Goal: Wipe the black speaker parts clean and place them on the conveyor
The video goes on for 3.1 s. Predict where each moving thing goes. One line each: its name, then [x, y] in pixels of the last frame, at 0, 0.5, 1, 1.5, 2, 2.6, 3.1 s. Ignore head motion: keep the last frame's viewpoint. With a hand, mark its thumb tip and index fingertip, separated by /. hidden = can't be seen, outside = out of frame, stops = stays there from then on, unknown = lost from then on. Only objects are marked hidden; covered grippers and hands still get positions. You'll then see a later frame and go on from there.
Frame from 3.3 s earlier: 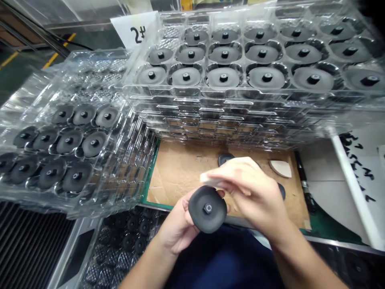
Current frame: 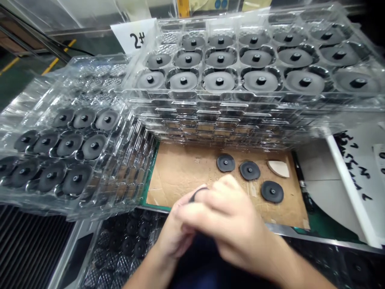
black speaker part: [197, 197] [194, 198] [192, 207] [200, 211] [188, 207] [188, 210] [211, 217]
white wedge sponge: [214, 199] [217, 203] [186, 192] [189, 197] hidden hidden hidden
left hand: [197, 222]/[208, 189] [195, 207]/[196, 180] [191, 209]/[201, 186] [190, 216]/[203, 188] [170, 218]/[192, 187] [169, 218]/[181, 177] [215, 234]/[185, 193]
right hand: [205, 204]/[185, 207] [216, 197]/[210, 193] [197, 206]/[183, 200] [212, 192]/[194, 194] [207, 200]/[199, 195] [223, 199]/[216, 197] [238, 217]/[230, 210]

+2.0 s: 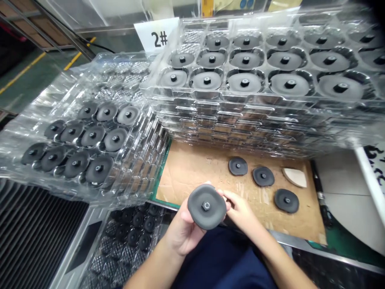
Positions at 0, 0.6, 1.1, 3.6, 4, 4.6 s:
black speaker part: [206, 206] [207, 209] [229, 218] hidden hidden [196, 217]
left hand: [190, 215]/[209, 186] [189, 215]/[199, 176] [229, 236]/[208, 193] unknown
right hand: [218, 201]/[210, 195] [235, 202]/[227, 199] [255, 222]/[246, 214] unknown

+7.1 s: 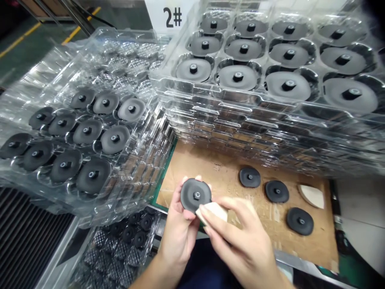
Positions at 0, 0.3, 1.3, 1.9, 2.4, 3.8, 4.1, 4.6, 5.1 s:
black speaker part: [196, 196] [198, 195] [214, 199] [230, 197] [251, 219] [288, 248] [283, 243] [286, 248] [285, 241]
white wedge sponge: [212, 213] [215, 211] [231, 191] [267, 228] [297, 250] [310, 235] [312, 237] [347, 260] [317, 237]
left hand: [197, 205]/[188, 180] [199, 205]/[189, 179] [219, 204]/[204, 178] [224, 199]/[217, 176] [264, 223]/[246, 191] [291, 258]/[262, 202] [295, 280]/[259, 207] [293, 286]/[261, 208] [298, 286]/[256, 209]
right hand: [216, 209]/[204, 199] [217, 208]/[206, 197] [230, 205]/[216, 192] [268, 212]/[254, 213] [283, 238]/[268, 238] [319, 240]/[303, 222] [314, 252]/[293, 233] [339, 245]/[321, 230] [317, 254]/[295, 236]

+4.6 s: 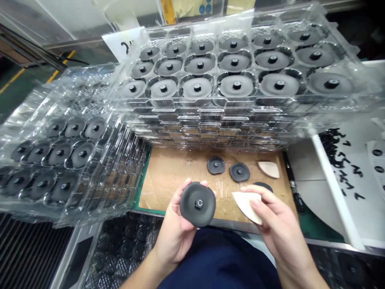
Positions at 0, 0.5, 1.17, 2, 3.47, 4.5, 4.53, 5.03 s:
black speaker part: [198, 205] [203, 202] [202, 202] [198, 210] [193, 205] [212, 233] [211, 235] [207, 221]
white wedge sponge: [247, 206] [211, 190] [242, 207] [193, 225] [192, 222] [194, 204] [206, 195] [218, 195]
left hand: [190, 225]/[189, 183] [200, 227]/[189, 185] [197, 215]/[196, 179] [201, 219]/[209, 195] [199, 210]/[198, 190] [219, 230]/[227, 223] [219, 230]/[227, 223] [210, 226]/[216, 202]
right hand: [248, 198]/[241, 191] [218, 203]/[205, 195] [238, 204]/[232, 194] [210, 220]/[191, 225] [199, 213]/[185, 203] [213, 209]/[198, 209] [216, 201]/[201, 199] [223, 198]/[213, 191]

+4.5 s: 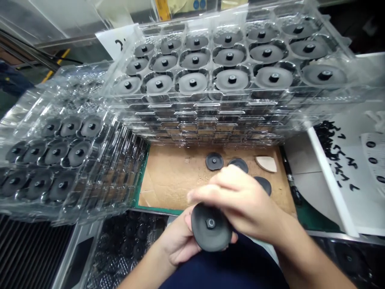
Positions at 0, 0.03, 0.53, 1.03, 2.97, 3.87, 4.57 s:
black speaker part: [211, 226] [211, 227] [206, 214] [199, 220] hidden [182, 202] [187, 200]
white wedge sponge: [192, 197] [204, 188] [217, 190] [178, 200] [174, 212] [197, 204] [215, 192]
left hand: [218, 222]/[225, 215] [218, 222]/[225, 215] [208, 218]/[215, 195] [196, 219]/[205, 192] unknown
right hand: [211, 201]/[197, 202] [214, 193]/[199, 192] [222, 192]/[212, 186] [203, 204]/[180, 207] [189, 205]/[173, 213] [198, 204]/[183, 199] [214, 198]/[203, 185]

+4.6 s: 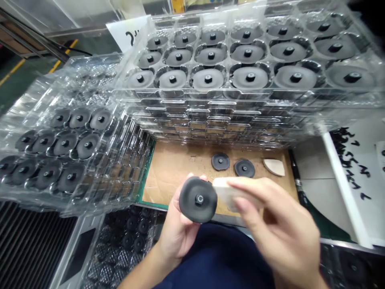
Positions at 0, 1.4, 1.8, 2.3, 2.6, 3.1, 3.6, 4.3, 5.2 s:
black speaker part: [198, 200] [195, 201] [200, 199] [199, 207] [201, 211] [199, 212] [215, 209] [209, 198] [197, 186]
white wedge sponge: [229, 193] [205, 216] [216, 205] [228, 187] [226, 203] [220, 198] [220, 199] [221, 200] [215, 204]
left hand: [203, 214]/[193, 177] [204, 203]/[200, 180] [205, 208]/[199, 178] [190, 207]/[204, 185] [195, 211]/[204, 187] [184, 220]/[201, 187] [199, 210]/[216, 184] [200, 202]/[203, 176] [188, 184]/[190, 171]
right hand: [227, 199]/[217, 186] [200, 210]/[184, 206] [223, 208]/[207, 203] [228, 187]/[220, 180] [226, 198]/[221, 191] [218, 198]/[210, 192] [238, 196]/[230, 189] [224, 199]/[216, 193] [215, 203]/[209, 197]

